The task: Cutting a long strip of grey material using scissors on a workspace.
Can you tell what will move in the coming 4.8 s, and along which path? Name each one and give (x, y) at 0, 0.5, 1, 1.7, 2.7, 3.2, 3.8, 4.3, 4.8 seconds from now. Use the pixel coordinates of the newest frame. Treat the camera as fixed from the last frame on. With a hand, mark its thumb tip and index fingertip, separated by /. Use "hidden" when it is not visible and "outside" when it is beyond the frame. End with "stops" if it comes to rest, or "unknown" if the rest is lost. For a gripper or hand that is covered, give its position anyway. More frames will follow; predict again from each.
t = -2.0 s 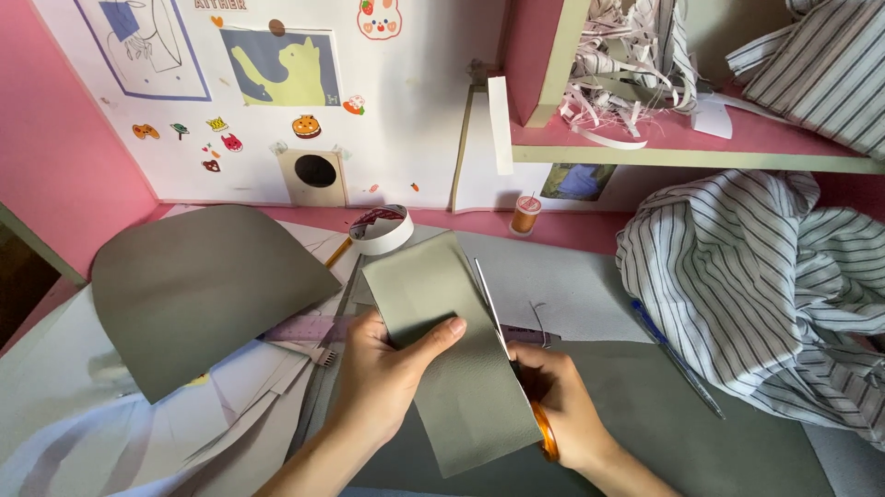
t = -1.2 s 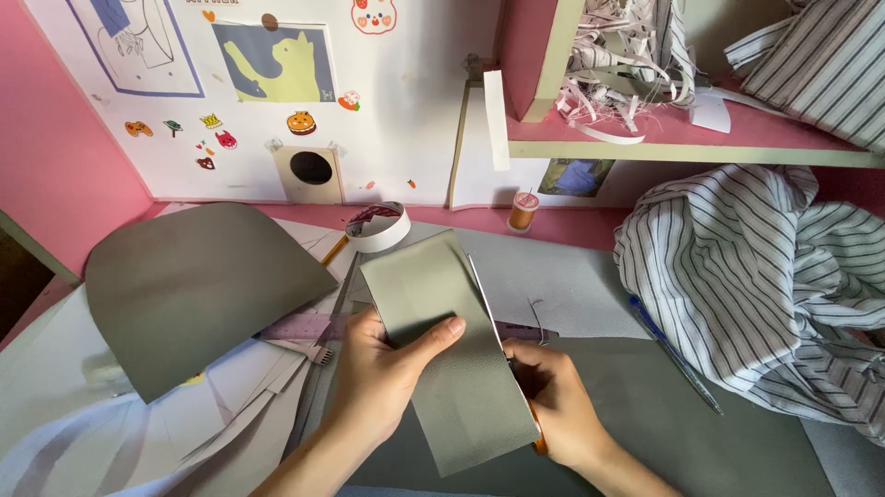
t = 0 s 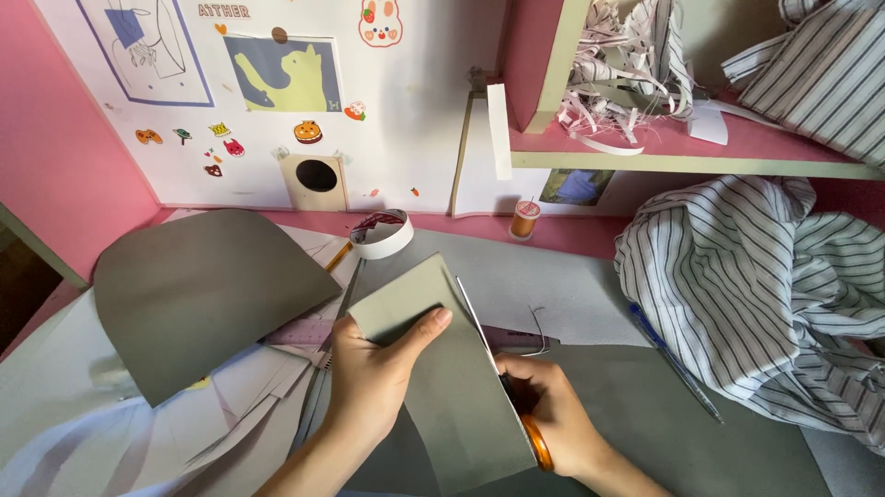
grey rectangular strip of material: (445, 373) (450, 375) (450, 375) (445, 366) (457, 388) (458, 385) (454, 384) (436, 353) (481, 330)
orange-handled scissors: (499, 373) (501, 371) (500, 372) (499, 370) (502, 365) (503, 361) (501, 364) (512, 330) (602, 288)
left hand: (445, 315)/(436, 306) (454, 319)/(446, 314) (453, 320)/(444, 308) (451, 317)/(443, 296) (467, 333)/(456, 297) (466, 332)/(453, 290) (466, 332)/(455, 299) (430, 304)/(412, 290) (426, 312)/(406, 317)
right hand: (467, 412)/(472, 404) (475, 405)/(470, 395) (471, 409)/(469, 396) (472, 407)/(462, 386) (474, 396)/(464, 380) (475, 390)/(467, 373) (472, 398)/(463, 378) (486, 379)/(487, 365) (545, 318)/(568, 300)

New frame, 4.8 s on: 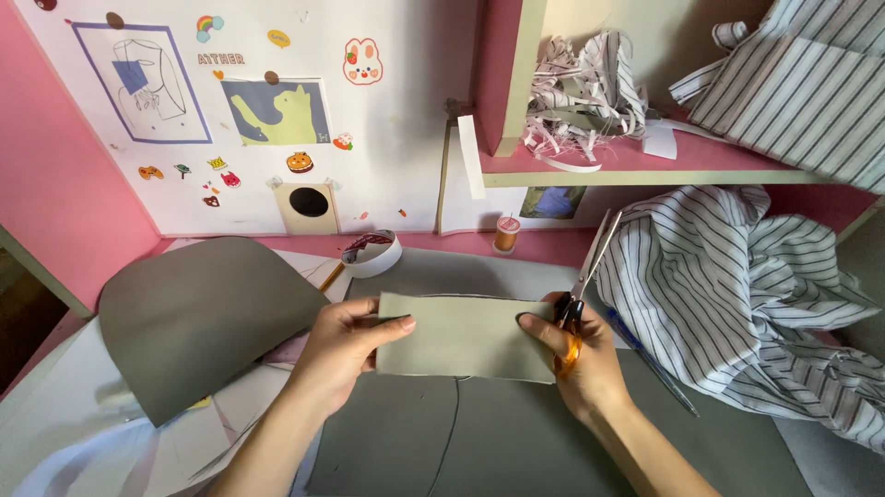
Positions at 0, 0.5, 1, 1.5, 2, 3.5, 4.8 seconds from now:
grey rectangular strip of material: (466, 338) (463, 427) (443, 369) (485, 379) (446, 326) (409, 299) (363, 270)
orange-handled scissors: (575, 294) (532, 313) (544, 306) (561, 304) (555, 300) (535, 328) (488, 373)
left hand: (413, 324)/(395, 329) (461, 424)/(483, 388) (450, 345)/(433, 371) (498, 440)/(516, 377) (489, 391)/(494, 359) (463, 361)/(456, 347) (437, 333)/(421, 317)
right hand: (525, 325)/(546, 307) (503, 366)/(512, 341) (512, 338)/(513, 323) (511, 340)/(528, 325) (525, 322)/(518, 314) (490, 368)/(499, 349) (462, 405)/(479, 408)

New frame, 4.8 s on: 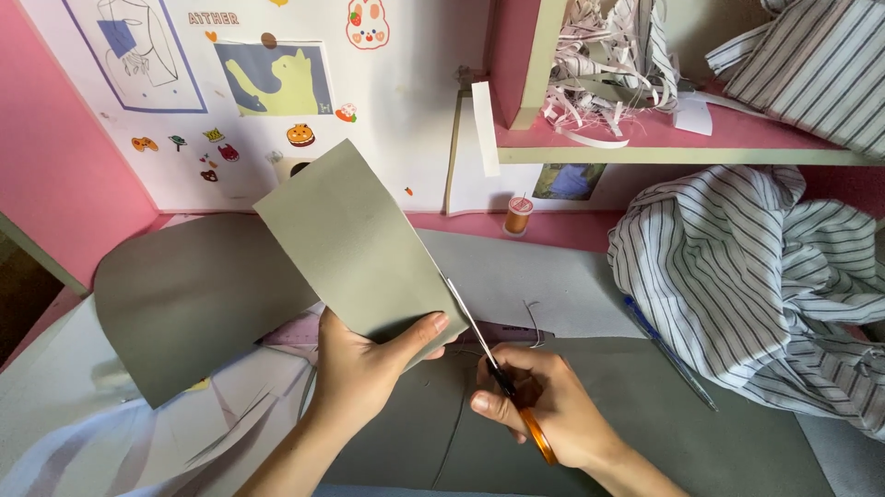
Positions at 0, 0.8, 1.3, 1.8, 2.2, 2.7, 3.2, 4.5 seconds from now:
grey rectangular strip of material: (362, 253) (361, 255) (362, 258) (367, 263) (371, 263) (376, 262) stops
left hand: (441, 321)/(424, 304) (439, 318)/(415, 291) (436, 316)/(410, 281) (438, 316)/(410, 282) (442, 319)/(420, 291) (447, 323)/(421, 292) (451, 325)/(428, 299) (439, 315)/(388, 266)

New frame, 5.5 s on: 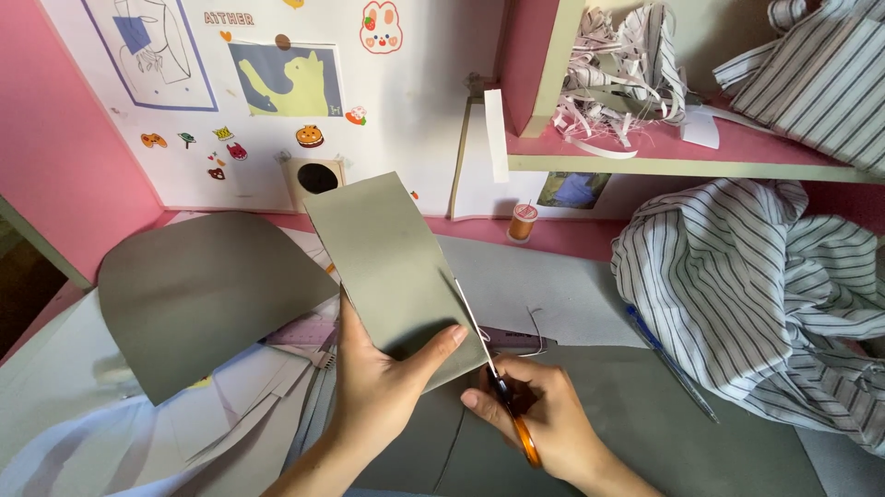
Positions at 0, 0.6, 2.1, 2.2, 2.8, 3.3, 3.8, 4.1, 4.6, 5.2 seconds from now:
grey rectangular strip of material: (396, 283) (394, 284) (411, 307) (409, 306) (401, 305) (414, 320) (416, 321) (414, 320) (410, 333) (425, 343)
left hand: (458, 329)/(397, 258) (450, 323)/(396, 264) (454, 325)/(424, 293) (453, 324)/(422, 293) (439, 316)/(408, 287) (450, 323)/(415, 286) (449, 324)/(416, 290) (449, 324)/(412, 286) (435, 310)/(414, 292) (451, 324)/(435, 313)
right hand: (461, 394)/(494, 411) (461, 396)/(497, 411) (467, 393)/(473, 397) (467, 394)/(472, 398) (463, 400)/(472, 403) (466, 401)/(469, 400) (469, 396)/(469, 395) (470, 398)/(472, 397) (468, 404)/(470, 402) (480, 408)/(472, 402)

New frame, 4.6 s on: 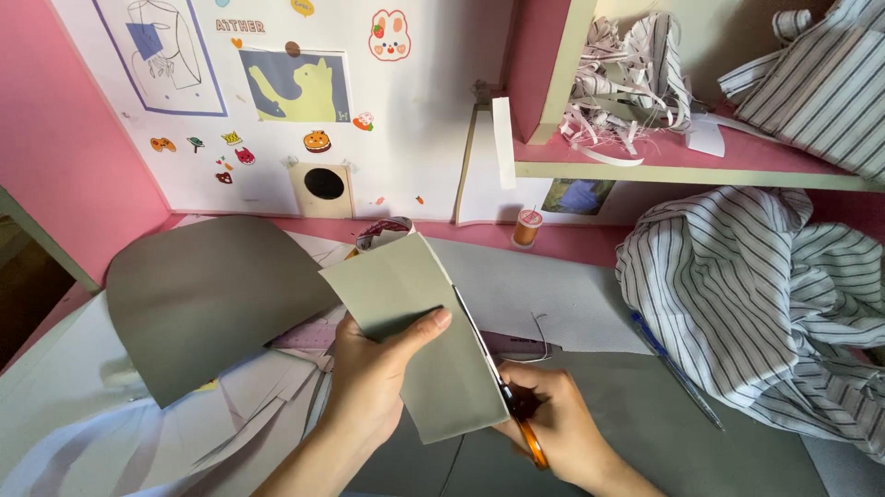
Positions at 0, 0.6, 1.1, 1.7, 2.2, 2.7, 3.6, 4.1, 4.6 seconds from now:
grey rectangular strip of material: (419, 338) (433, 349) (427, 338) (427, 349) (430, 350) (440, 357) (433, 356) (449, 371) (448, 366)
orange-handled scissors: (496, 376) (502, 380) (504, 382) (515, 354) (501, 385) (503, 381) (500, 380) (503, 376) (505, 374)
left hand: (444, 315)/(423, 298) (460, 330)/(443, 319) (463, 334)/(441, 312) (461, 333)/(420, 267) (457, 327)/(444, 320) (468, 336)/(454, 330) (453, 321)/(442, 314) (471, 338)/(466, 340) (461, 333)/(441, 326)
right hand: (476, 410)/(477, 408) (488, 414)/(480, 408) (476, 413)/(484, 417) (499, 404)/(489, 400) (477, 419)/(466, 410) (476, 422)/(475, 406) (483, 418)/(480, 415) (479, 407)/(469, 393) (481, 403)/(471, 394)

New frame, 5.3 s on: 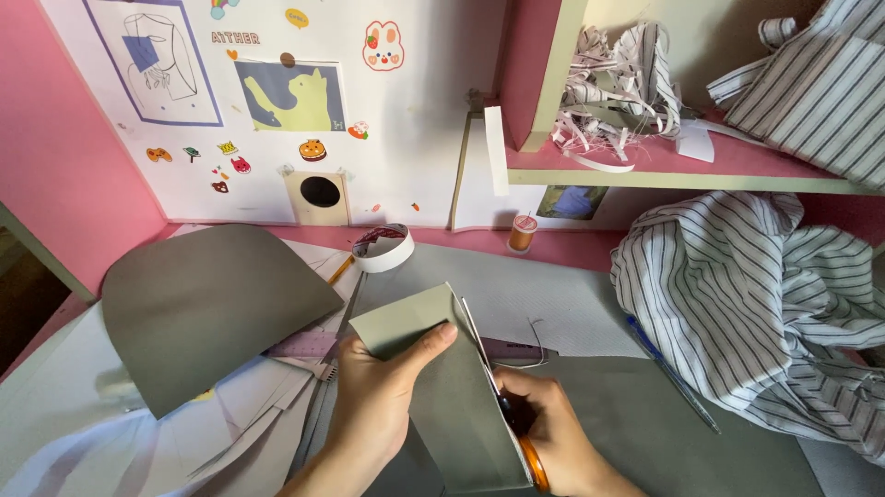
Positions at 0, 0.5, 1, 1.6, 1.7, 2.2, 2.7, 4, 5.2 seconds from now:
grey rectangular strip of material: (445, 391) (447, 391) (447, 383) (450, 402) (452, 404) (455, 400) (457, 392) (475, 337) (538, 447)
orange-handled scissors: (496, 391) (498, 389) (496, 381) (497, 390) (497, 389) (500, 385) (498, 379) (623, 300) (587, 333)
left hand: (451, 329)/(436, 317) (457, 336)/(449, 327) (457, 333)/(446, 326) (450, 329)/(444, 326) (453, 332)/(447, 329) (457, 332)/(450, 333) (455, 329)/(447, 328) (401, 288)/(398, 303) (540, 441)/(525, 368)
right hand: (466, 421)/(479, 424) (478, 417)/(472, 409) (483, 413)/(475, 408) (468, 422)/(476, 418) (469, 421)/(472, 411) (479, 412)/(475, 404) (493, 405)/(495, 408) (567, 321)/(583, 319) (525, 391)/(557, 366)

